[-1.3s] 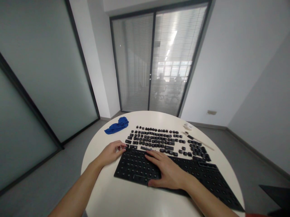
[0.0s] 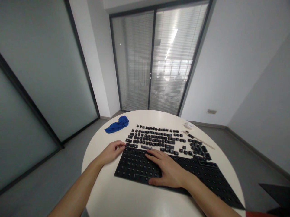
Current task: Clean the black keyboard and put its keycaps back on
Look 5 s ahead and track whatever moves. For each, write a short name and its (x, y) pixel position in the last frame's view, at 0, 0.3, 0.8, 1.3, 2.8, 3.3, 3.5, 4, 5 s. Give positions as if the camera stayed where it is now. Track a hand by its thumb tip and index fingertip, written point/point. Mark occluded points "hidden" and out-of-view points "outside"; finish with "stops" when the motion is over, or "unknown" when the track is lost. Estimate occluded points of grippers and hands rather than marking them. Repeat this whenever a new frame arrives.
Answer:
left hand: (125, 147)/(127, 147) (126, 148)/(126, 147) (125, 148)/(128, 147) (125, 149)/(127, 148) (125, 149)/(127, 148) (124, 149)/(127, 147) (125, 148)/(126, 147) (126, 148)/(127, 145) (127, 135)/(128, 135)
right hand: (151, 186)/(145, 155) (150, 186)/(145, 155) (151, 186)/(145, 155) (151, 186)/(146, 155) (128, 150)/(125, 150) (129, 150)/(125, 149) (136, 150)/(131, 147) (155, 149)/(155, 149) (154, 149)/(153, 148)

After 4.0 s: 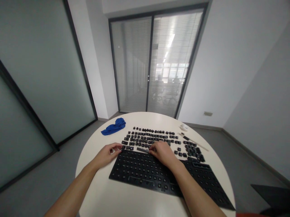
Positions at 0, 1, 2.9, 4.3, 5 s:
small black keycap: (134, 128) (134, 128) (133, 141) (129, 150) (129, 150)
left hand: (121, 150)/(123, 148) (124, 137)/(125, 137) (131, 142)/(135, 140) (129, 152)/(130, 150) (128, 151)/(131, 148)

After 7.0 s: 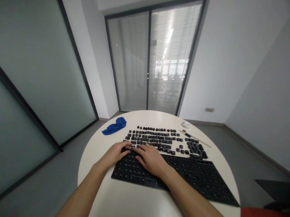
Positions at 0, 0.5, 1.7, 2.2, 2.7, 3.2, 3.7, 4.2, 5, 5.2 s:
small black keycap: (138, 127) (138, 127) (138, 127) (139, 126) (138, 123) (140, 142) (141, 147) (140, 145) (139, 147) (136, 148)
left hand: (129, 151)/(133, 145) (127, 149)/(130, 144) (135, 129)/(136, 128) (137, 128)/(140, 126) (139, 125)/(140, 124) (141, 144)/(140, 141) (142, 151)/(142, 148) (140, 149)/(139, 143) (138, 150)/(138, 145) (135, 148)/(135, 146)
right hand: (137, 157)/(132, 149) (134, 158)/(129, 149) (138, 163)/(135, 154) (141, 164)/(137, 154) (142, 163)/(138, 154) (147, 145)/(144, 141) (143, 148)/(140, 146) (143, 149)/(138, 143) (141, 149)/(138, 146) (138, 152)/(136, 149)

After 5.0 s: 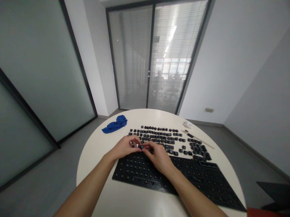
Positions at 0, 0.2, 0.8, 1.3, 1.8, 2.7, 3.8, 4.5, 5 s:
small black keycap: (141, 147) (139, 148) (136, 148) (137, 149) (136, 150) (135, 151) stops
left hand: (140, 150)/(140, 145) (137, 148)/(137, 145) (134, 150)/(135, 149) (135, 151)/(136, 150) (134, 151)/(135, 150) (132, 152)/(134, 150) (132, 152)/(134, 152) (136, 130)/(136, 131) (142, 128)/(144, 126)
right hand: (144, 150)/(141, 146) (140, 152)/(138, 149) (137, 152)/(136, 150) (139, 152)/(135, 149) (142, 154)/(133, 149) (142, 156)/(134, 151) (141, 156)/(135, 151) (145, 160)/(140, 155) (151, 161)/(146, 158)

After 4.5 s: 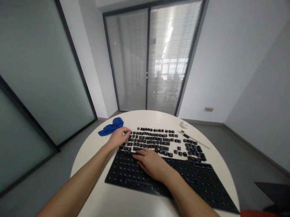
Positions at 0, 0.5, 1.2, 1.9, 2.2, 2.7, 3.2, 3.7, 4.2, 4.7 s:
small black keycap: (138, 128) (139, 127) (136, 134) (134, 151) (134, 151) (133, 152) stops
left hand: (131, 132)/(131, 133) (138, 129)/(140, 128) (137, 136)/(137, 133) (131, 153)/(135, 151) (131, 153)/(135, 151) (132, 154)/(135, 153) (132, 154)/(136, 154) (131, 154)/(133, 152) (131, 155)/(132, 153) (131, 150)/(132, 150)
right hand: (138, 162)/(133, 157) (143, 163)/(139, 160) (146, 154)/(144, 152) (143, 154)/(141, 154) (143, 155)/(141, 155) (142, 156)/(141, 156) (141, 156)/(139, 156) (139, 161)/(132, 154) (138, 161)/(131, 153) (138, 161)/(133, 155)

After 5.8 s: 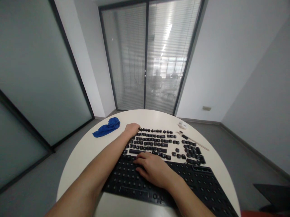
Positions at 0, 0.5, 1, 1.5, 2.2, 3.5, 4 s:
small black keycap: hidden (137, 132) (133, 155) (131, 159) stops
right hand: (137, 169)/(133, 166) (140, 162)/(136, 160) (141, 160)/(136, 155) (139, 164)/(132, 158) (139, 164)/(131, 158) (139, 164)/(131, 158) (137, 167)/(131, 159)

